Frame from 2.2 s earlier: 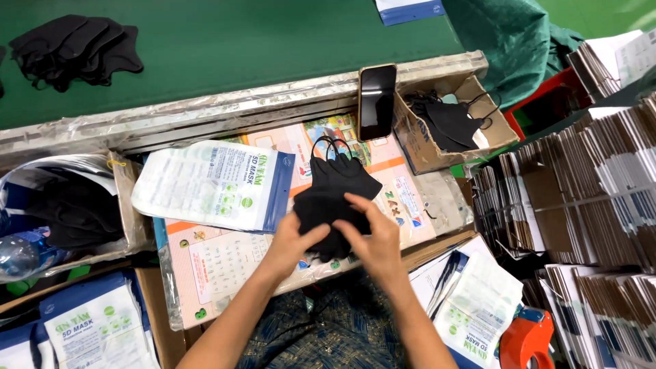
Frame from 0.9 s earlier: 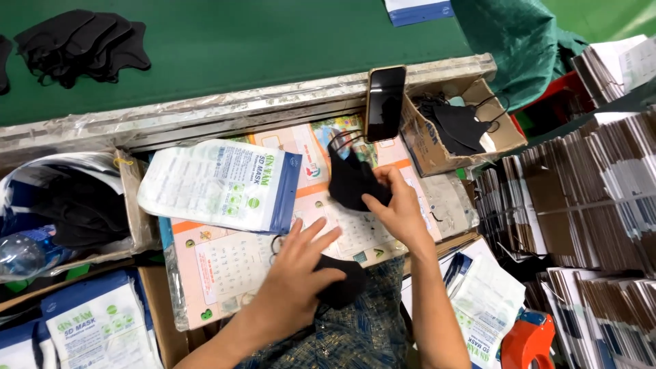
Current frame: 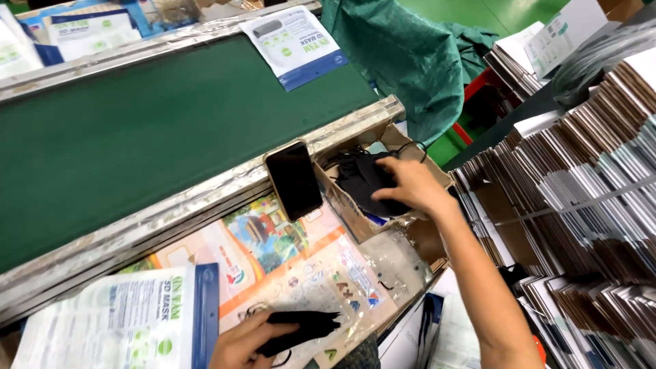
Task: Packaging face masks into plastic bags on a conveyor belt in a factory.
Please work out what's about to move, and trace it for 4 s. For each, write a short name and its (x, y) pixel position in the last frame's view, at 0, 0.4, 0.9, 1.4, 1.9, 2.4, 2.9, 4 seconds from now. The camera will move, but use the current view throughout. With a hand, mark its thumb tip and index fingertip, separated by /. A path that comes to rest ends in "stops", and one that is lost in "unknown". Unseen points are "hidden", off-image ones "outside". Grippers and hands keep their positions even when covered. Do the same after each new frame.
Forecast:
stack of black masks: (299, 328) (301, 318) (333, 295) (327, 328) (301, 309) (313, 330) (370, 312) (309, 352)
small bunch of black masks: (371, 182) (372, 179) (415, 155) hidden hidden hidden hidden hidden
few black masks: (379, 186) (379, 186) (379, 186) (379, 186) (369, 177) (321, 284) hidden hidden
left hand: (268, 351)/(286, 325) (283, 321)/(270, 280) (314, 307)/(321, 287) (306, 339)/(314, 319) (279, 331)/(288, 311) (297, 346)/(296, 328) outside/(212, 332) outside/(277, 330)
right hand: (378, 196)/(384, 160) (387, 206)/(381, 163) (422, 178)/(421, 152) (397, 288)/(377, 270) (388, 201)/(387, 170) (360, 279)/(351, 266) (364, 336)/(363, 312) (324, 355)/(315, 322)

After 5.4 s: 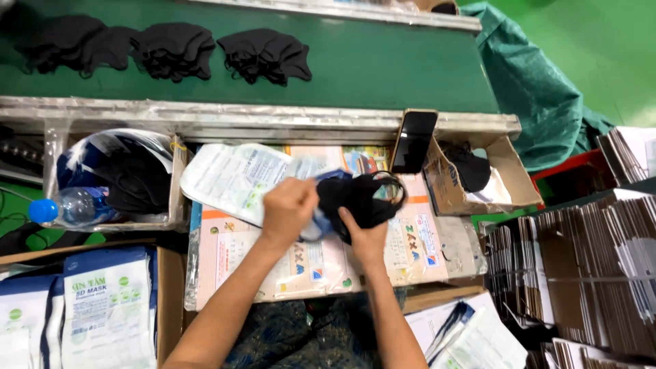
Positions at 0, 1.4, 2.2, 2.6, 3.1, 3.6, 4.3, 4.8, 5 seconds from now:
white and blue mask bag: (313, 200) (396, 202) (491, 56) (474, 69) stops
stack of black masks: (172, 51) (172, 51) (172, 51) (285, 47) (394, 203) (402, 208) (382, 232) (377, 260) (364, 260)
left hand: (314, 194)/(313, 192) (401, 192)/(393, 188) (342, 62)/(309, 6) (288, 66)/(283, 50) (348, 182)/(350, 155) (383, 252)/(388, 213) (384, 260)/(366, 198) (370, 262)/(386, 246) (363, 251)/(376, 237)
right hand: (343, 211)/(349, 200) (410, 194)/(416, 195) (524, 93)/(530, 92) (455, 141)/(461, 128) (417, 213)/(420, 181) (407, 221)/(425, 208) (367, 255)/(383, 228) (364, 246)/(371, 208) (355, 254)/(361, 223)

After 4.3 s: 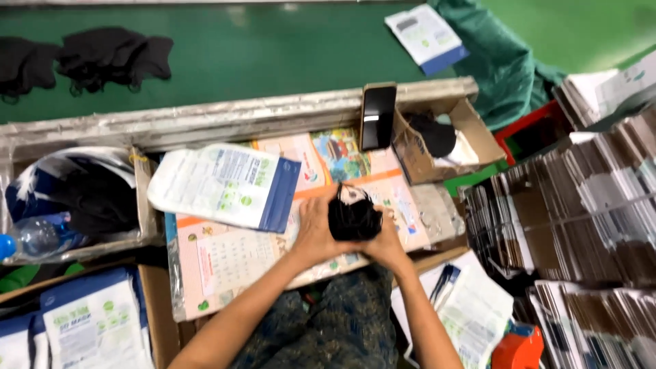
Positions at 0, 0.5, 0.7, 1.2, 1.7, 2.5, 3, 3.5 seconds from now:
stack of black masks: (354, 216) (350, 245) (338, 248) (333, 213) (327, 215) (347, 214) hidden hidden
white and blue mask bag: (228, 187) (228, 187) (228, 187) (222, 192) (238, 185) (306, 211) (339, 224) (342, 236)
left hand: (361, 244)/(333, 185) (348, 248)/(361, 229) (338, 239)/(349, 222) (272, 194)/(269, 193) (281, 203)/(279, 201) (310, 190)/(308, 191) (356, 230)/(346, 198) (355, 246)/(350, 217)
right hand: (347, 242)/(358, 213) (342, 234)/(343, 194) (335, 244)/(336, 212) (330, 223)/(335, 211) (325, 221)/(330, 204) (342, 205)/(344, 200) (373, 209)/(372, 198) (385, 229)/(378, 222)

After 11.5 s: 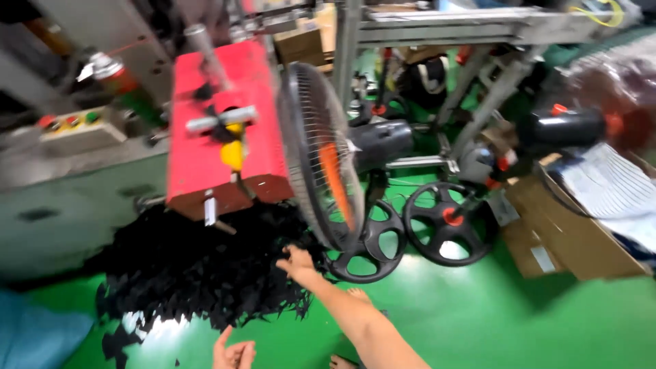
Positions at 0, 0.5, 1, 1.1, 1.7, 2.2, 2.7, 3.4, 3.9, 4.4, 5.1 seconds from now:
single black mask: hidden hidden hidden (454, 357) (587, 267) (599, 232) (631, 145) (558, 125) (552, 110) (567, 101) (569, 60)
black fabric scrap: hidden hidden hidden hidden hidden hidden hidden hidden (516, 36) (582, 25) hidden
right hand: (277, 264)/(283, 252) (325, 352)/(323, 349) outside (478, 356)/(477, 351) (632, 283)/(625, 273) outside (637, 138)/(621, 129) (565, 120)/(560, 121) (561, 107)/(557, 109) (574, 92)/(570, 91) (521, 21)/(515, 23)

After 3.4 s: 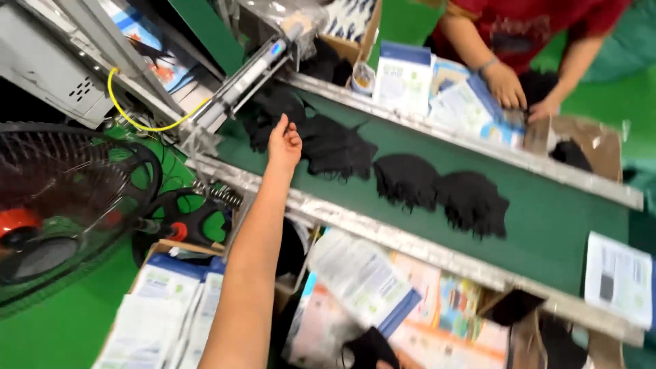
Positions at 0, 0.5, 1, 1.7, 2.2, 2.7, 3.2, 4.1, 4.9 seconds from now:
single black mask: (369, 351) (385, 329) (413, 344) (320, 286) (338, 297) (358, 309) (380, 322) (421, 297) (417, 289)
black fabric scrap: hidden (324, 179) (358, 260) hidden hidden hidden hidden (428, 226) (428, 226)
stack of black masks: (472, 203) (472, 203) (472, 203) (472, 203) (472, 203) (472, 203) (472, 203) (606, 223) (592, 301)
stack of black masks: (406, 181) (406, 181) (406, 181) (406, 181) (406, 181) (406, 181) (406, 181) (406, 181) (516, 189)
left hand: (286, 117)/(288, 122) (327, 188)/(332, 194) (371, 282)/(363, 287) (310, 276)/(307, 268) unknown
right hand: (380, 358)/(382, 352) (394, 339)/(396, 336) (436, 347)/(435, 339) (375, 169)/(372, 164) (302, 72)/(319, 64) (397, 150)/(401, 148) (416, 288)/(427, 273) (608, 214)/(603, 212) (500, 199)/(516, 200)

